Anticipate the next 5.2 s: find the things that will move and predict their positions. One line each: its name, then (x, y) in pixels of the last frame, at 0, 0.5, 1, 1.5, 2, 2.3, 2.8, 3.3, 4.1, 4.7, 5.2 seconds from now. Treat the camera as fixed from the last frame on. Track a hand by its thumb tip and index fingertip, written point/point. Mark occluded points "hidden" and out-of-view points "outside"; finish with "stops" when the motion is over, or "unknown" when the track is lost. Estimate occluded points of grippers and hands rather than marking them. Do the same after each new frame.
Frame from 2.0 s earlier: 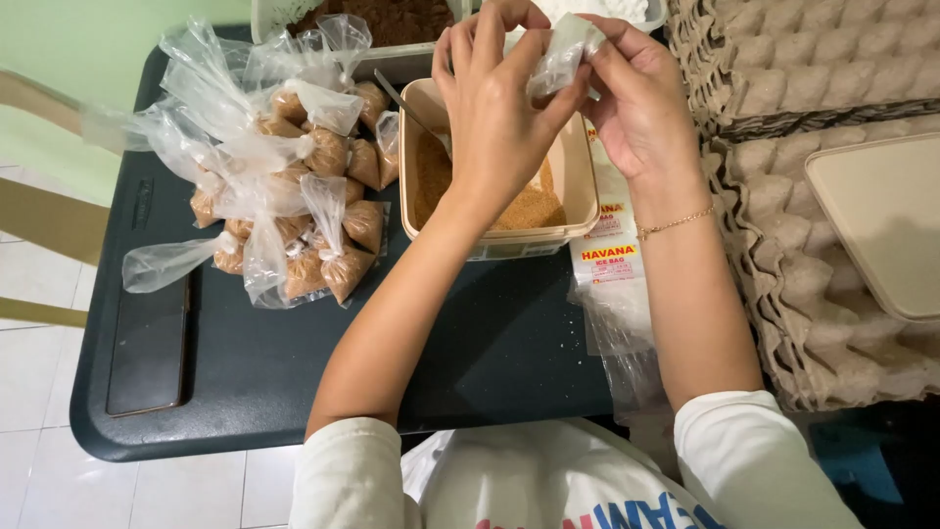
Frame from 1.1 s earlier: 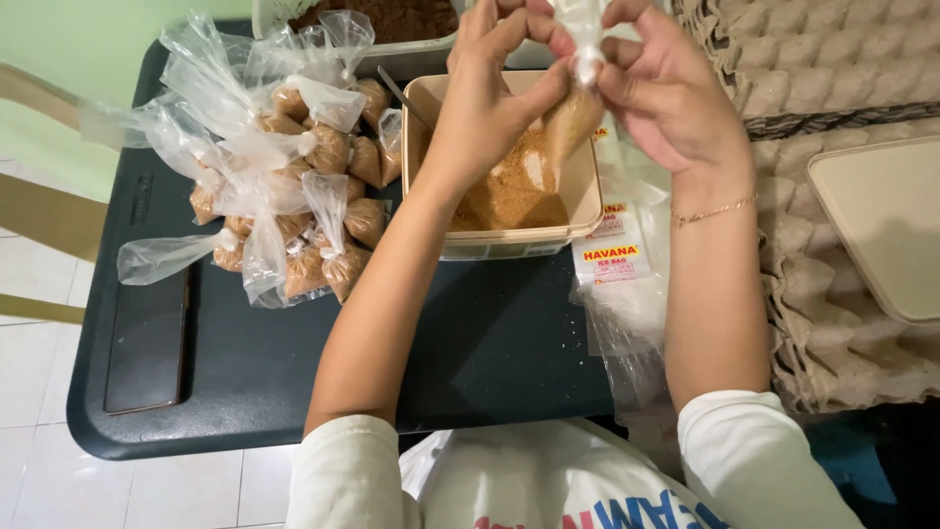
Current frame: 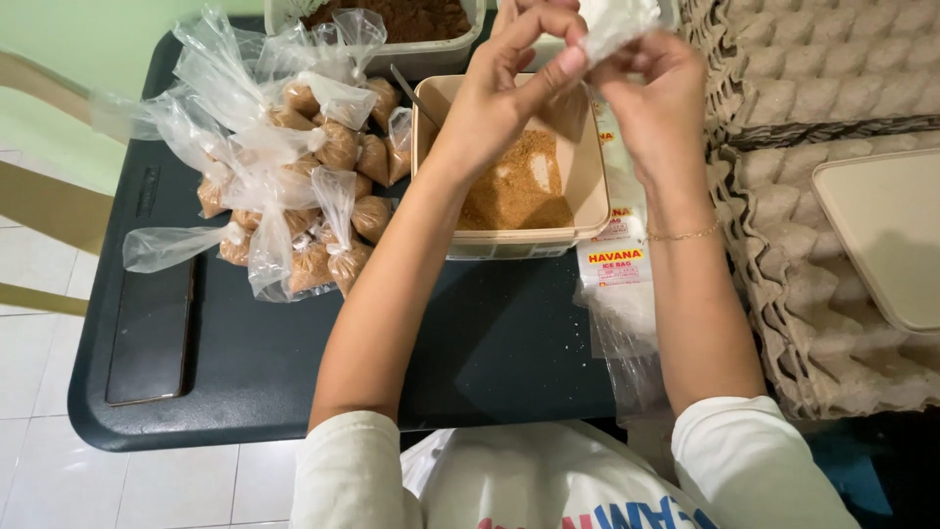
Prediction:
knotted plastic bag of brown sugar: (570, 100) (537, 136) (529, 121) (294, 82) (294, 101) (297, 101) stops
small clear plastic bag: hidden hidden hidden hidden hidden hidden hidden (604, 105) (610, 77) (575, 67) (578, 64)
left hand: (581, 55)/(581, 58) (550, 25)/outside (538, 94)/(529, 96) (239, 64)/(255, 52) (249, 108)/(251, 80) outside (644, 203)/(645, 197) (574, 74)/(577, 29) (596, 68)/(578, 72) (541, 71)/(556, 58) (545, 80)/(545, 74)
right hand: (583, 58)/(590, 42) (537, 107)/(533, 99) (558, 73)/(563, 69) (657, 14)/outside (658, 21)/outside (691, 16)/(695, 12) (673, 26)/(668, 8) (621, 57)/(626, 10) (622, 56)/(641, 33) (565, 89)/(595, 65) (588, 91)/(616, 34)

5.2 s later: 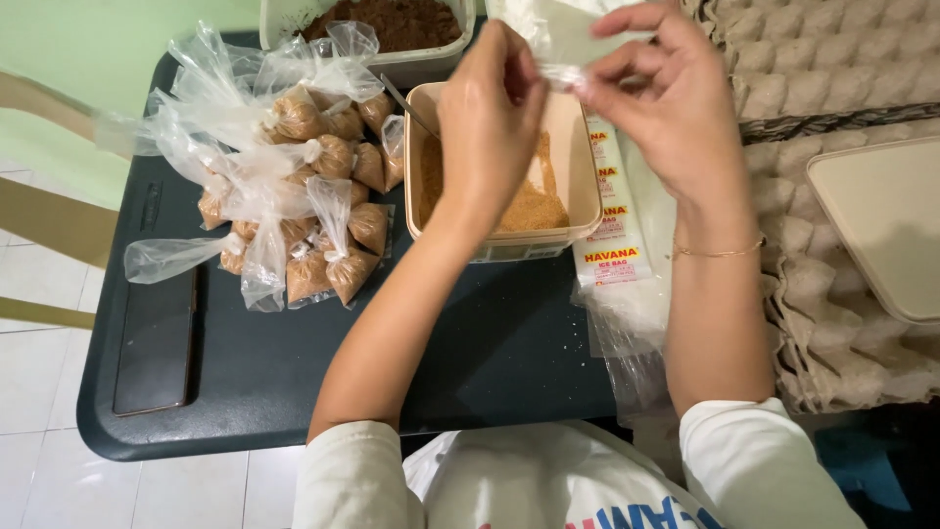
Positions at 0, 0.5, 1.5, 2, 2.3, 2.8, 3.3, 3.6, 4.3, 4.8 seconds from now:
small clear plastic bag: (558, 66) (583, 84) (564, 73) (548, 70) (575, 71) (554, 82) (553, 137) (544, 157) (549, 119) (538, 139)
metal spoon: (411, 112) (411, 112) (411, 112) (411, 112) (411, 112) (411, 112) (411, 112) (439, 130) (475, 155) (479, 208)
left hand: (527, 83)/(525, 77) (581, 94)/(554, 94) (543, 74)/(542, 59) (515, 52)/(507, 63) (558, 83)/(541, 77) (531, 94)/(540, 84) (558, 134)/(540, 135) (441, 117)/(444, 128) (453, 143)/(454, 155) (480, 204)/(467, 201)
right hand: (570, 92)/(594, 36) (599, 50)/outside (584, 92)/(613, 32) (549, 93)/(600, 29) (585, 83)/(602, 32) (569, 98)/(563, 95) (572, 127)/(558, 118) (560, 132)/(552, 137) (572, 97)/(560, 96) (555, 129)/(546, 120)

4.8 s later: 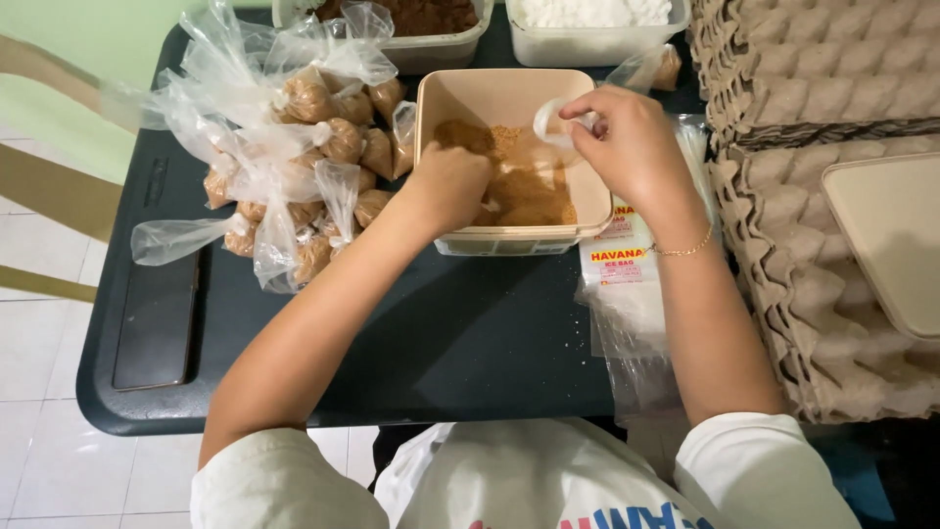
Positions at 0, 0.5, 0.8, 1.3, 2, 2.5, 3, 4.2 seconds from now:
small clear plastic bag: (551, 135) (555, 135) (544, 155) (546, 152) (548, 147) (550, 149) (544, 165) (564, 135)
metal spoon: (488, 203) (496, 193) (497, 129) (500, 163) (502, 195) (496, 175) (528, 124) (515, 162)
left hand: (488, 197)/(474, 194) (469, 173)/(499, 194) (433, 106)/(467, 126) (549, 98)/(546, 132) (495, 202)/(482, 185) (461, 154)/(491, 170) (485, 86)/(504, 75) (488, 180)/(503, 181)
right hand: (569, 126)/(560, 116) (580, 131)/(562, 115) (566, 139)/(550, 119) (578, 143)/(553, 153) (586, 140)/(559, 126) (583, 143)/(557, 135) (574, 147)/(557, 125) (612, 109)/(581, 84)

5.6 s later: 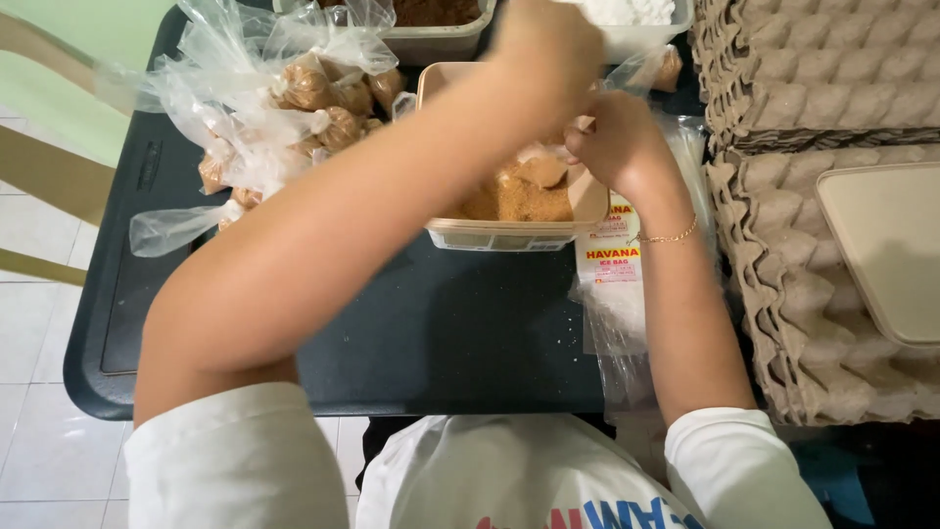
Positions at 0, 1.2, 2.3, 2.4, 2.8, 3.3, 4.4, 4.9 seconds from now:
small clear plastic bag: (543, 165) (556, 137) (547, 110) (546, 107) (556, 123) (565, 140) (543, 147) (560, 144)
metal spoon: hidden (506, 203) (560, 94) (568, 79) (512, 107) (469, 128) (417, 61) (417, 61)
left hand: (557, 109)/(559, 82) (488, 189)/(509, 211) (573, 104)/(576, 109) (589, 86)/(594, 99) (523, 153)/(521, 103) (461, 100)/(462, 95) (570, 66)/(563, 76) (605, 120)/(574, 10)
right hand: (573, 127)/(560, 142) (598, 111)/(578, 90) (578, 77)/(568, 98) (597, 35)/(585, 49) (605, 116)/(569, 85) (619, 88)/(589, 68) (605, 101)/(603, 94) (614, 73)/(628, 69)

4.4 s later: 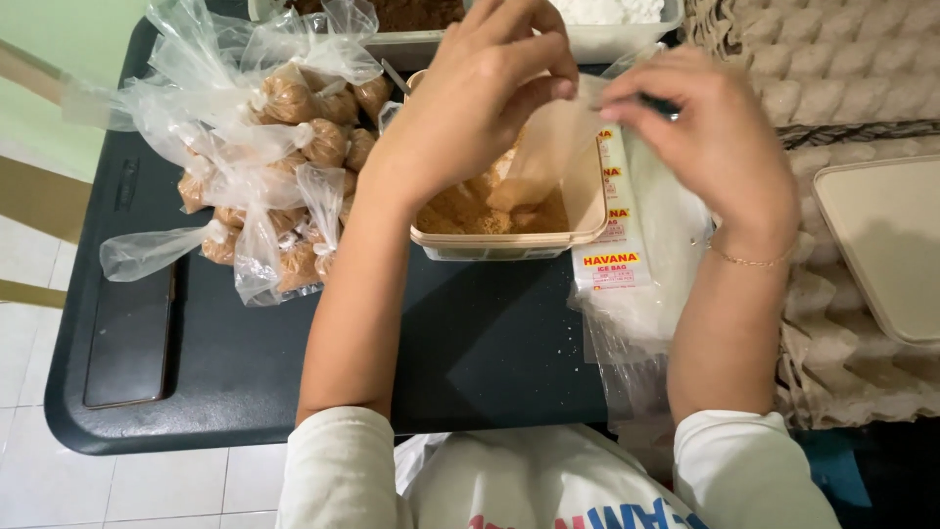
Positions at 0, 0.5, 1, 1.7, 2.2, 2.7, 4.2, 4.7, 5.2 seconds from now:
small clear plastic bag: (536, 162) (554, 158) (566, 114) (569, 153) (571, 95) (591, 131) (580, 118) (582, 100) (589, 108)
left hand: (562, 79)/(555, 90) (600, 134)/(565, 21) (585, 12)/(583, 19) (604, 110)/(555, 96) (554, 105)/(564, 129) (562, 103)/(569, 117) (584, 79)/(574, 70) (580, 53)/(566, 60) (610, 82)/(575, 79)
right hand: (599, 111)/(596, 104) (608, 83)/(622, 80) (513, 174)/(495, 160) (538, 136)/(551, 173) (611, 60)/(612, 50) (597, 107)/(594, 98) (586, 101)/(597, 60) (590, 55)/outside (587, 50)/(638, 20)

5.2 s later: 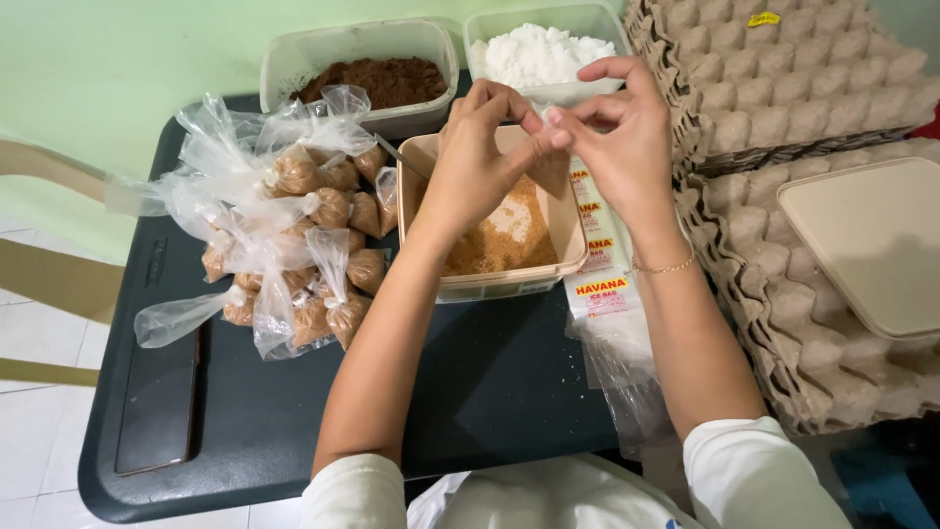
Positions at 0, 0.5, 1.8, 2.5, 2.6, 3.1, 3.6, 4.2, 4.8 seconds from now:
small clear plastic bag: (548, 159) (526, 158) (428, 142) (383, 272) (383, 289) (383, 289) (383, 289) (383, 289) hidden
small clear plastic bag: hidden hidden hidden hidden hidden hidden (633, 209) (551, 113) (543, 118)
left hand: (564, 136)/(536, 135) (531, 114)/(532, 114) (414, 125)/(436, 114) (357, 277)/(347, 225) (375, 255)/(316, 212) (660, 310)/(656, 280) (615, 192)/(619, 186) (586, 152)/(528, 81) (519, 125)/(511, 131)
right hand: (543, 112)/(582, 84) (535, 140)/(526, 122) (544, 122)/(535, 90) (592, 98)/(585, 68) (612, 88)/(608, 59) (620, 80)/(615, 61) (680, 41)/(674, 45) (569, 93)/(591, 104) (545, 141)/(579, 144)

